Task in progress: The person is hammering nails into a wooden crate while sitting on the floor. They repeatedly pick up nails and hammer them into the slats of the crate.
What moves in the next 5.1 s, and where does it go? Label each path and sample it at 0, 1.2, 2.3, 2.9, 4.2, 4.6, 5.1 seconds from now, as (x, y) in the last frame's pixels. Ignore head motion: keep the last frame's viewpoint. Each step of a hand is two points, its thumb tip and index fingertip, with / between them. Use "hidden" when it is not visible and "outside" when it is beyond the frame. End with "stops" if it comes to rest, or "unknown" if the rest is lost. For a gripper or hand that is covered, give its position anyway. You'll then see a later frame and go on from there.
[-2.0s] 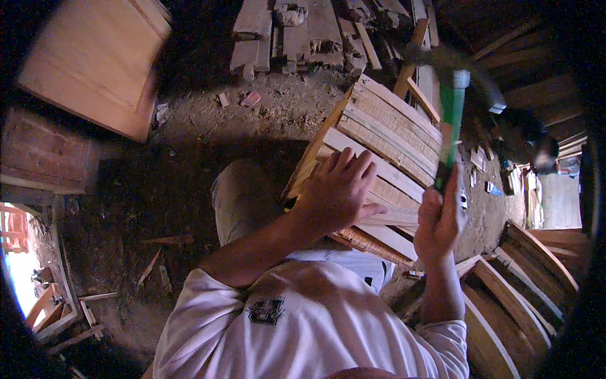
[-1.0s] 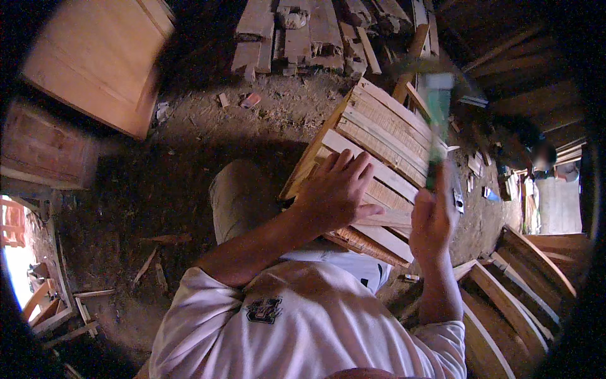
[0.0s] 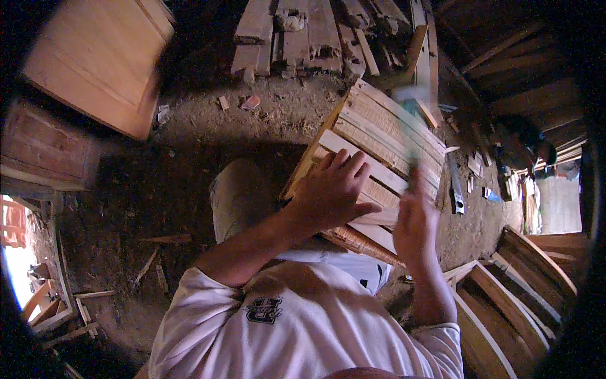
green-handled claw hammer: (412, 137) (459, 206) (366, 271) (366, 272) hidden hidden hidden
wooden slat with a knot: (377, 217) (379, 214) (366, 208) (361, 211) stops
left hand: (367, 203)/(360, 171) (365, 200)/(353, 169) (335, 207)/(346, 187) (375, 137)/(383, 124) (310, 169)/(312, 140) (307, 163)/(302, 134) (316, 162)/(310, 130)
right hand: (399, 199)/(413, 159) (444, 236)/(458, 221) (363, 281)/(357, 285) (356, 284)/(360, 285) (405, 233)/(423, 223) (386, 240)/(422, 224) (389, 234)/(427, 212)

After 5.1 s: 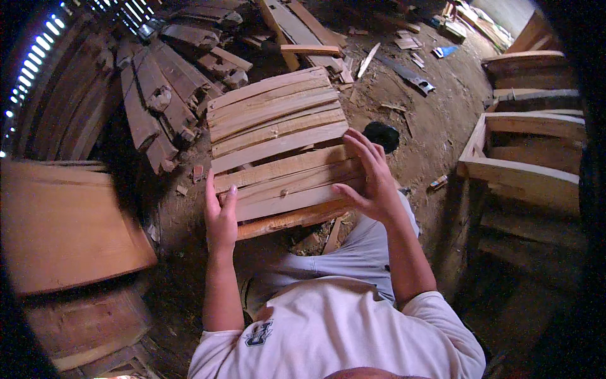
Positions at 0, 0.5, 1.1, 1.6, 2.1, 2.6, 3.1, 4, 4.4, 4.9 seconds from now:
slatted wooden crate: (282, 152) (287, 149) (301, 152) (299, 149) (299, 149) (298, 149) (297, 147) (282, 149) stops
small metal nail: hidden hidden hidden hidden hidden hidden hidden (316, 174) (306, 210) (355, 160)
small metal nail: hidden hidden hidden hidden hidden hidden hidden hidden (297, 203) (305, 171)
left hand: (232, 187)/(214, 168) (219, 192)/(202, 174) (207, 197)/(191, 178) (207, 199)/(189, 180) unknown
right hand: (337, 184)/(350, 135) (381, 188)/(376, 203) (380, 139)/(382, 138) (381, 144)/(380, 145) (379, 146)/(379, 146) (377, 149)/(376, 147) (383, 144)/(382, 143) (326, 181)/(324, 176) (304, 213)/(306, 215) (363, 166)/(361, 161)

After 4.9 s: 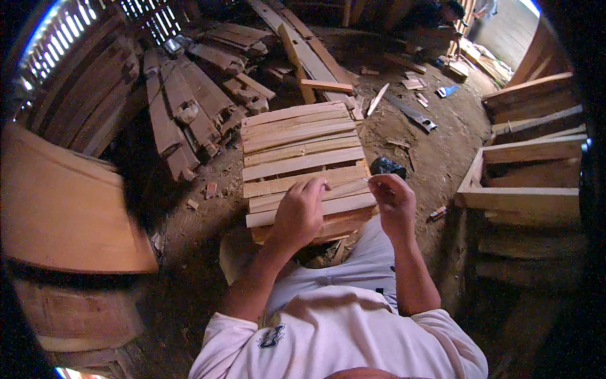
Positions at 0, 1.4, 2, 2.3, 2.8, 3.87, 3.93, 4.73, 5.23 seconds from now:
small metal nail: (367, 181) (350, 187) (372, 159) (363, 145) (358, 143) (359, 143) (359, 142) (352, 148) (351, 146)
left hand: (324, 192)/(326, 185) (316, 169)/(318, 154) (314, 168)/(316, 153) (315, 167)/(318, 152) (313, 167)/(317, 152) (312, 157)/(314, 148) (320, 155)/(322, 145) (346, 148)/(346, 144) (342, 147)/(341, 143)
right hand: (374, 186)/(373, 182) (349, 200)/(352, 188) (375, 170)/(372, 165) (365, 145)/(364, 140) (361, 146)/(359, 141) (357, 150)/(358, 143) (358, 150)/(358, 143) (374, 154)/(376, 131) (397, 258)/(402, 258)

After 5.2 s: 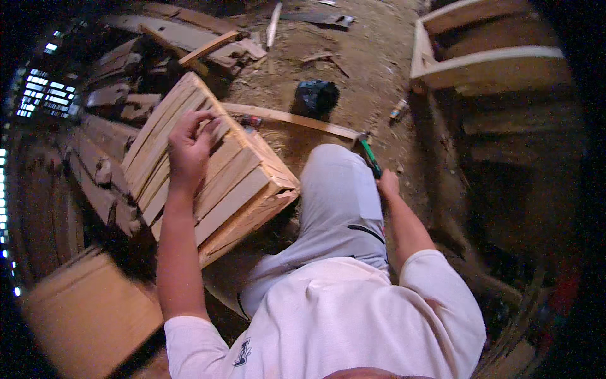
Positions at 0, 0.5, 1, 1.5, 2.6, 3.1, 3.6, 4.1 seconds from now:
green-handled claw hammer: (370, 157) (382, 138) (274, 104) (280, 81) (306, 77) (291, 106) (280, 106) (286, 110)
left hand: (215, 124)/(212, 119) (225, 118)/(223, 113) (232, 115)/(231, 112) (233, 113)/(232, 111) (233, 113)/(230, 108) (194, 154)/(188, 130) (204, 164)/(200, 143) (203, 166)/(197, 149)
right hand: (378, 177)/(383, 175) (388, 154)/(393, 162) (337, 143)/(317, 112) (337, 138)/(317, 106) (358, 145)/(356, 109) (341, 161)/(335, 131) (330, 152)/(322, 126) (331, 154)/(325, 129)

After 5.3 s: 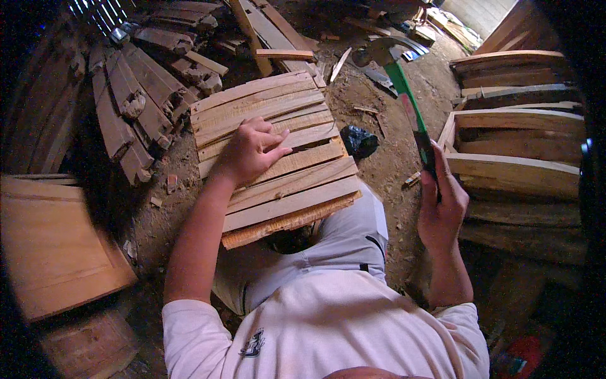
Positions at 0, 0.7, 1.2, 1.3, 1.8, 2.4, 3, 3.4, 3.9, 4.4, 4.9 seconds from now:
green-handled claw hammer: (410, 108) (406, 116) (396, 128) (431, 117) (376, 138) (370, 147) (385, 134) (366, 150) (413, 117) (441, 119) (388, 139)
right hand: (421, 174)/(424, 144) (419, 180)/(419, 150) (419, 184)/(423, 153) (422, 184)/(430, 153) (407, 189)/(409, 161) (401, 194)/(400, 168) (406, 190)/(415, 163) (398, 201)/(397, 170) (421, 184)/(428, 156) (424, 184)/(438, 157) (401, 191)/(405, 165)

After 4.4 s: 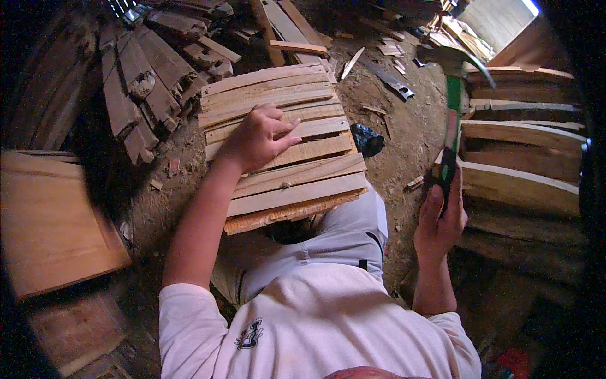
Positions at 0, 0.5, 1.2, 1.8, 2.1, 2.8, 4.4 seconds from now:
green-handled claw hammer: (453, 123) (400, 138) (290, 165) (291, 161) (291, 164) (298, 157) (300, 157)
small metal nail: hidden hidden (146, 155) (209, 147) (213, 140) (181, 158) (218, 135)
left hand: (297, 142)/(296, 127) (298, 139)/(299, 122) (145, 160)/(153, 153) (208, 150)/(206, 148) (210, 142)/(213, 134) (181, 160)/(185, 151) (217, 136)/(218, 128)
right hand: (430, 185)/(446, 159) (408, 189)/(414, 164) (334, 205)/(326, 179) (326, 203)/(318, 177) (321, 203)/(316, 181) (327, 196)/(323, 174) (328, 201)/(325, 180)

